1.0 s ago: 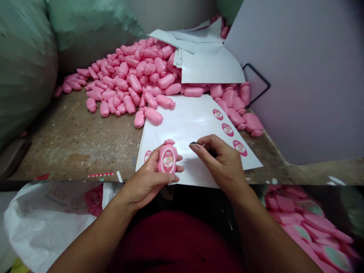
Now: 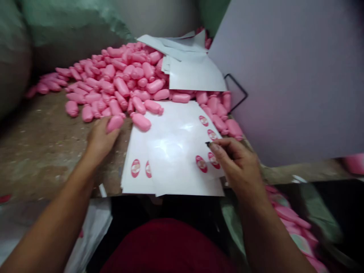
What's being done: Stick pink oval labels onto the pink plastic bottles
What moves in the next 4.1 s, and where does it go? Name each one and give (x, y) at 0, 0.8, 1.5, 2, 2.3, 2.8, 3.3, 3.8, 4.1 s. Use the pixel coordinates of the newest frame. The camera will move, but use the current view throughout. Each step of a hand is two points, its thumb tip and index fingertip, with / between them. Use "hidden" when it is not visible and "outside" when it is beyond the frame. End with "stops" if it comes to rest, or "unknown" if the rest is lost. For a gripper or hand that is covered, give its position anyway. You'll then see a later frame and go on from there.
pink plastic bottle: (115, 124) (163, 152) (168, 148) (163, 147) stops
small black blade tool: (210, 145) (198, 163) (195, 163) (196, 163) (195, 162) (197, 164) (198, 166) stops
white label backing sheet: (181, 148) (172, 144) stops
left hand: (124, 126)/(120, 121) (176, 152)/(168, 144) (180, 148)/(172, 142) (172, 146)/(166, 142) stops
right hand: (207, 146)/(207, 148) (193, 160)/(192, 162) (188, 160)/(188, 162) (189, 160)/(189, 162) (186, 158)/(186, 160) (189, 160)/(188, 162) (190, 162)/(190, 165) stops

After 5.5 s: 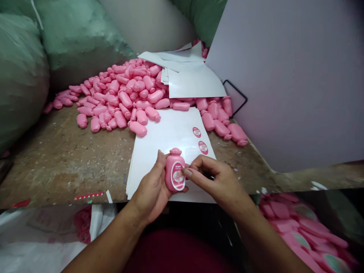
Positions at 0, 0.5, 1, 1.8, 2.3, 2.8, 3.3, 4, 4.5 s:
pink plastic bottle: (138, 129) (138, 129) (138, 129) (138, 129) (138, 129) (138, 129) (138, 129) (138, 129) (148, 143)
small black blade tool: hidden hidden hidden hidden hidden (205, 163) (199, 160) (213, 156) (211, 175)
left hand: (161, 150)/(181, 152) (162, 150)/(180, 152) (171, 156)/(183, 156) (162, 153)/(181, 154) (166, 153)/(182, 154) (192, 182)/(181, 153) (197, 195)/(187, 162) (127, 134)/(129, 126) unknown
right hand: (183, 169)/(193, 180) (182, 167)/(192, 178) (182, 172)/(195, 178) (183, 170)/(193, 179) (183, 169)/(192, 177) (193, 161)/(192, 164) (181, 162)/(189, 166) (213, 156)/(208, 162) (201, 171)/(198, 173)

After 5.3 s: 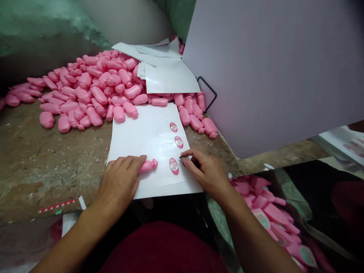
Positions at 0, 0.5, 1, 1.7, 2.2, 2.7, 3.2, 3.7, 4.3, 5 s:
pink plastic bottle: (146, 166) (172, 176) (169, 176) (170, 178) (151, 155) (143, 152) (148, 166) (149, 169) (149, 169) (153, 170)
pink oval label: (174, 166) (174, 166) (174, 166) (174, 166) (174, 166) (176, 165) (156, 177) (153, 175) (153, 174) (156, 175)
small black blade tool: (191, 159) (189, 163) (188, 162) (189, 159) (189, 163) hidden hidden hidden hidden (172, 155)
left hand: (134, 171)/(145, 159) (162, 183)/(175, 169) (160, 182)/(173, 172) (160, 184)/(175, 175) (163, 155)/(159, 155) (156, 148)/(151, 145) (138, 143)/(159, 150) (134, 146)/(161, 153) (137, 147)/(161, 153) (172, 192)/(162, 156)
right hand: (183, 159)/(180, 158) (180, 162)/(180, 161) (180, 160)/(179, 161) (181, 159)/(179, 159) (182, 161)/(181, 162) (180, 159)/(190, 168) (162, 165)/(174, 175) (156, 164)/(168, 174) (157, 163)/(168, 174) (153, 161)/(161, 159)

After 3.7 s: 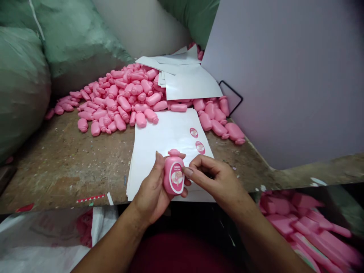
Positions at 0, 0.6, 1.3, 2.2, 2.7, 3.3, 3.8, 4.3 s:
small black blade tool: hidden hidden (197, 160) (224, 156) (217, 164) stops
white label backing sheet: (169, 149) (169, 149) (169, 149) (169, 149) (163, 152) stops
left hand: (159, 150)/(185, 157) (162, 150)/(185, 157) (198, 198)/(186, 160) unknown
right hand: (180, 168)/(192, 179) (182, 167)/(192, 179) (178, 165)/(184, 164) (221, 157)/(216, 158) (208, 162)/(203, 161) (202, 161)/(199, 162) (203, 161)/(202, 163) (205, 161)/(203, 162)

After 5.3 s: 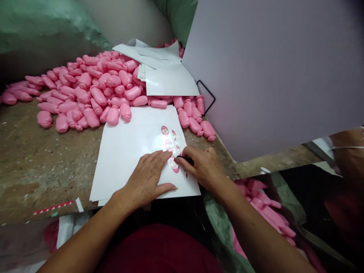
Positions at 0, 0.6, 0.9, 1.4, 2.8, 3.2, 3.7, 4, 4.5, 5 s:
pink plastic bottle: (92, 118) (92, 118) (92, 118) (87, 113) (138, 179) (139, 178) (141, 178) (140, 179) (141, 178) (141, 175)
pink oval label: (175, 165) (183, 164) (161, 168) (153, 166) (140, 185) (139, 184) (142, 184) (141, 184) (142, 187) (141, 179)
small black blade tool: (186, 159) hidden hidden hidden hidden hidden hidden hidden hidden (159, 162)
left hand: (173, 186)/(171, 154) (177, 185)/(173, 156) (119, 150)/(120, 139) (96, 110)/(94, 108) (115, 160)/(141, 158) (117, 160)/(142, 156) (126, 160)/(144, 158) (123, 158)/(144, 158) (140, 164)/(145, 157) (139, 164)/(143, 157)
right hand: (176, 156)/(181, 160) (186, 153)/(190, 160) (164, 156)/(165, 161) (159, 158)/(161, 164) (144, 171)/(148, 177) (144, 172)/(149, 179) (145, 172)/(150, 176) (142, 173)/(150, 178) (146, 171)/(151, 178) (158, 165)/(156, 167)

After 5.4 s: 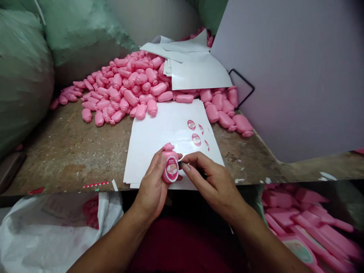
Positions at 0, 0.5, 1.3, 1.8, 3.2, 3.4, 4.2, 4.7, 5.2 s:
pink oval label: (172, 169) (178, 173) (205, 151) (181, 170) (178, 169) (178, 169) (176, 170) (174, 167) (173, 168)
small black blade tool: (184, 164) (195, 165) (235, 149) (200, 162) (195, 160) (195, 159) (199, 161) (208, 170) hidden
left hand: (164, 153)/(172, 147) (174, 154)/(177, 148) (169, 153)/(176, 148) (164, 153)/(175, 149) (168, 155)/(177, 150) (168, 154)/(176, 149) (175, 155)/(174, 150) (184, 172)/(177, 154) (165, 152)/(173, 151)
right hand: (184, 166)/(178, 168) (178, 167)/(183, 171) (203, 154)/(209, 157) (181, 167)/(186, 153) (179, 163)/(184, 152) (179, 162)/(184, 151) (184, 162)/(184, 157) (189, 169)/(189, 172) (183, 183)/(175, 162)

